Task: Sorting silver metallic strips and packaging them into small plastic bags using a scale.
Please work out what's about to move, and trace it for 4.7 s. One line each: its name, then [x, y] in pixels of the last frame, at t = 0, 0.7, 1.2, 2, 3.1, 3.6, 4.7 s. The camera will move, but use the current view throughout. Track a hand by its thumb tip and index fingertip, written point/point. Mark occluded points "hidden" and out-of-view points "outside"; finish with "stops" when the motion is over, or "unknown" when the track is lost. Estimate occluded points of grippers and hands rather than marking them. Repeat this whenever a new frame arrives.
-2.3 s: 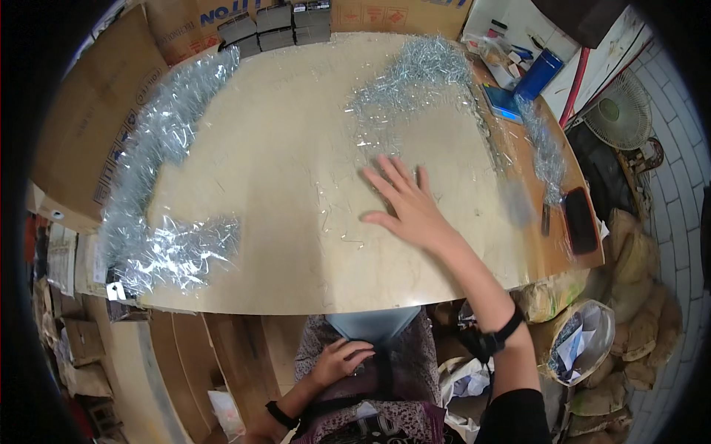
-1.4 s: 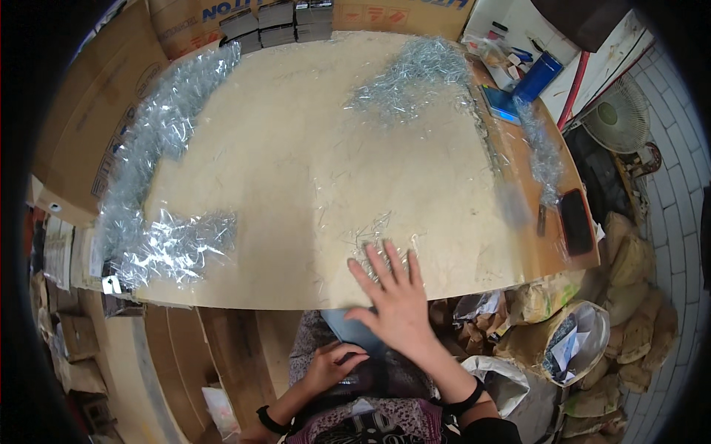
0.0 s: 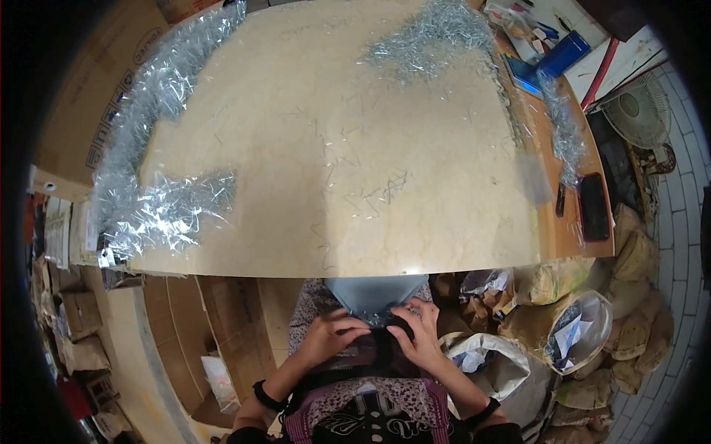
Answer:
tangled clump of silver metal strips: [433, 39] [433, 39] [433, 39] [433, 39] [433, 39] [433, 39] [401, 73]
small clear plastic bag: [372, 342] [372, 336] [369, 317] [368, 311] [346, 229] [273, 210] [236, 182]
left hand: [361, 328]/[362, 321] [365, 331]/[367, 325] [374, 337]/[374, 313] [379, 320]/[380, 296] [344, 231]/[334, 220] [275, 210]/[263, 205] [386, 126]/[362, 95]
right hand: [391, 329]/[393, 309] [376, 334]/[367, 317] [379, 331]/[385, 288] [394, 294]/[394, 283] [400, 202]/[396, 188] [393, 120]/[393, 94] [411, 68]/[424, 63]

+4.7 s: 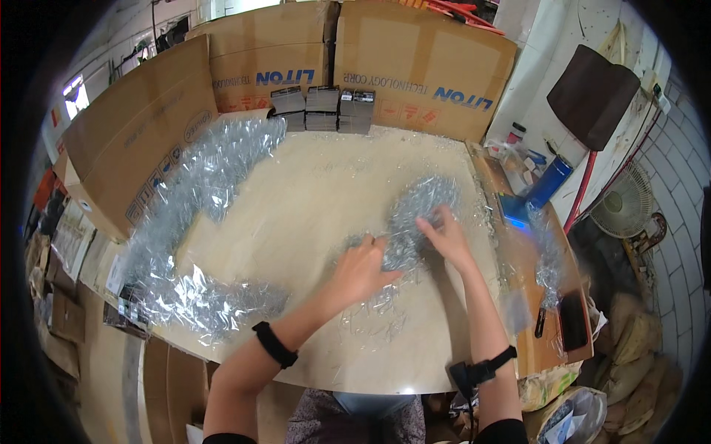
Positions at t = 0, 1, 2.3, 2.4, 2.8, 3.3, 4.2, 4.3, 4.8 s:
tangled clump of silver metal strips: [413, 220] [441, 178] [455, 175] stops
small clear plastic bag: hidden hidden hidden hidden hidden hidden [383, 375] [379, 394] [376, 443]
left hand: [397, 274]/[381, 244] [396, 198]/[387, 177] [370, 184]/[366, 176] [379, 177]/[379, 171] [369, 159]/[366, 150] [383, 262]/[391, 242] [375, 374]/[387, 354] [368, 392]/[375, 375] [361, 435]/[356, 434]
right hand: [422, 220]/[433, 212] [482, 191]/[496, 180] [421, 197]/[428, 176] [437, 183]/[447, 164] [471, 183]/[475, 176] [409, 259]/[411, 229] [386, 385]/[386, 359] [390, 398]/[391, 377] [390, 429]/[394, 432]

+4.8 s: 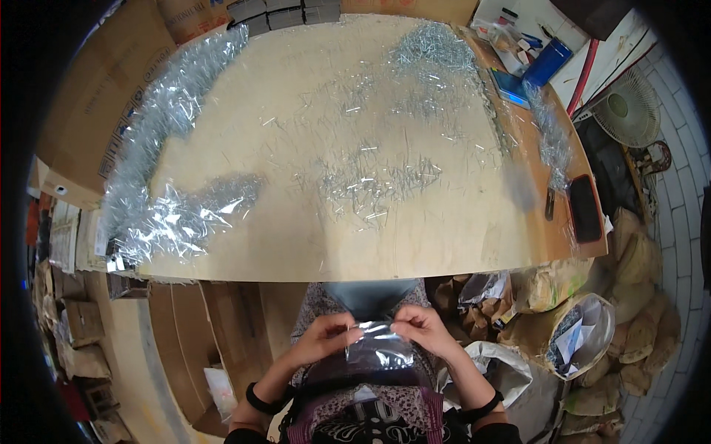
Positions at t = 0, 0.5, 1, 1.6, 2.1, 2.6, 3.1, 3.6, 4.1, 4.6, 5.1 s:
small clear plastic bag: [378, 346] [371, 346] [369, 340] [370, 346] [370, 351] [369, 349] [370, 349] [374, 349] [373, 350] [314, 262] [245, 198]
left hand: [360, 338]/[355, 338] [357, 331]/[355, 324] [364, 329]/[362, 323] [367, 333]/[365, 325] [368, 343]/[366, 335] [367, 339]/[364, 332] [368, 340]/[365, 334] [369, 339]/[369, 335] [369, 346]/[370, 341] [306, 268]/[295, 249] [251, 206]/[232, 184]
right hand: [391, 327]/[396, 332] [405, 301]/[416, 302] [376, 238]/[373, 223] [330, 264]/[330, 235] [347, 300]/[346, 268] [372, 318]/[364, 298] [373, 306]/[355, 288] [397, 330]/[402, 315] [385, 344]/[378, 337] [345, 234]/[342, 205] [510, 193]/[519, 179]

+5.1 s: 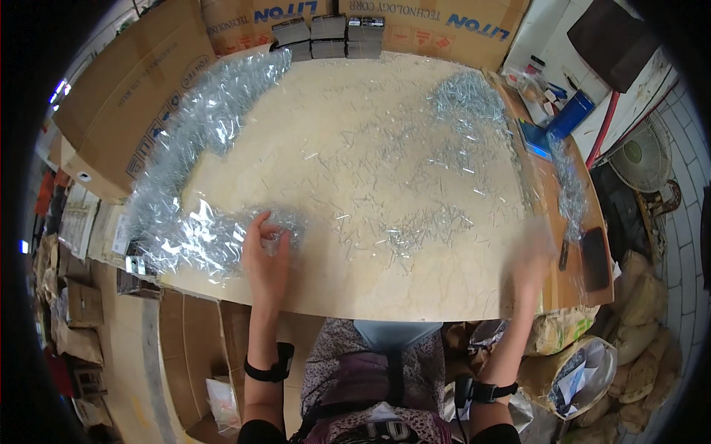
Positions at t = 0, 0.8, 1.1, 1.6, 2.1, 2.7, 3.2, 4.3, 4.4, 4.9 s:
small clear plastic bag: [535, 239] [396, 371] [395, 382] [380, 379] [384, 374] stops
left hand: [285, 239]/[268, 215] [388, 359]/[387, 352] [382, 373]/[376, 372] [371, 367]/[373, 360] [380, 368]/[380, 359] [381, 371]/[380, 361] [383, 376]/[381, 367] [383, 380]/[384, 375] [381, 376]/[382, 371] [380, 375]/[382, 370]
right hand: [525, 243]/[534, 230] [403, 353]/[403, 351] [400, 370]/[405, 373] [415, 335]/[430, 327] [408, 285]/[404, 262] [369, 303]/[371, 268] [351, 292]/[354, 258] [408, 367]/[408, 357] [408, 368]/[408, 357] [393, 377]/[390, 364]

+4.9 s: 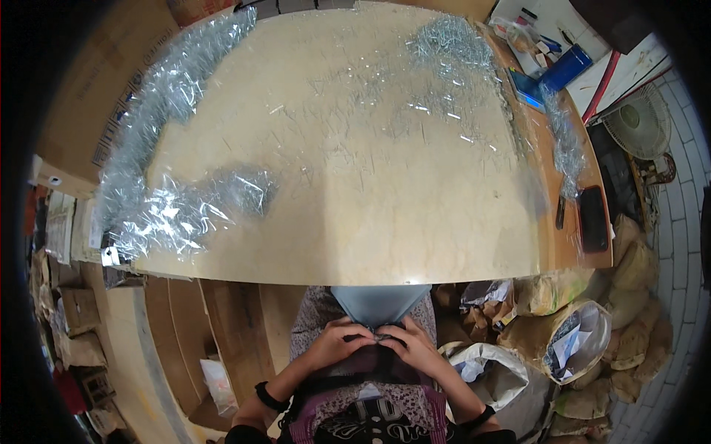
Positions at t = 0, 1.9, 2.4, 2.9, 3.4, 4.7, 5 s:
small clear plastic bag: [375, 349] [269, 195] stops
small clear plastic bag: hidden [385, 331] [370, 345] [363, 344] [370, 347] stops
left hand: [370, 343]/[371, 338] [370, 314]/[377, 309] [359, 337]/[350, 335] [361, 335]/[362, 324] [369, 338]/[368, 329] [365, 334]/[367, 328] [368, 339]/[369, 332]
right hand: [384, 344]/[379, 330] [395, 314]/[397, 310] [386, 337]/[391, 333] [400, 233]/[421, 196] [388, 264]/[387, 223] [371, 272]/[373, 239] [371, 278]/[370, 245]

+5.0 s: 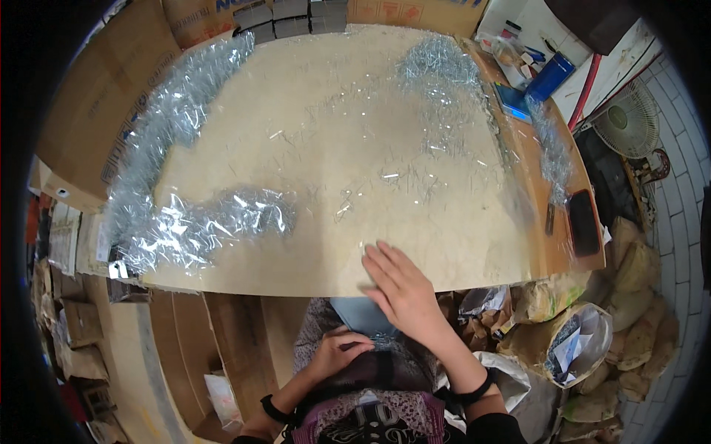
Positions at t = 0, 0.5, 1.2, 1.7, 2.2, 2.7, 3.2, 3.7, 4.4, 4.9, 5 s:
small clear plastic bag: [373, 356] [376, 359] [282, 218] [295, 216] stops
small clear plastic bag: hidden hidden hidden [522, 210] [389, 337] [370, 350] [367, 351] [370, 358] [369, 360] [377, 353] [376, 356]
left hand: [369, 348]/[370, 342] [370, 352]/[370, 348] [269, 215]/[266, 214] [276, 236]/[255, 215] [378, 322]/[379, 311] [357, 346]/[351, 340] [364, 344]/[365, 337] [368, 348]/[368, 342] [368, 348]/[369, 338] [370, 350]/[371, 344] [369, 352]/[370, 346]
right hand: [369, 288]/[368, 258] [383, 353]/[384, 342] [404, 173]/[412, 140] [510, 230]/[511, 225] [398, 324]/[396, 321] [386, 346]/[390, 340] [409, 241]/[437, 203] [353, 300]/[362, 244] [350, 328]/[344, 302] [384, 350]/[383, 334] [383, 356]/[379, 341]

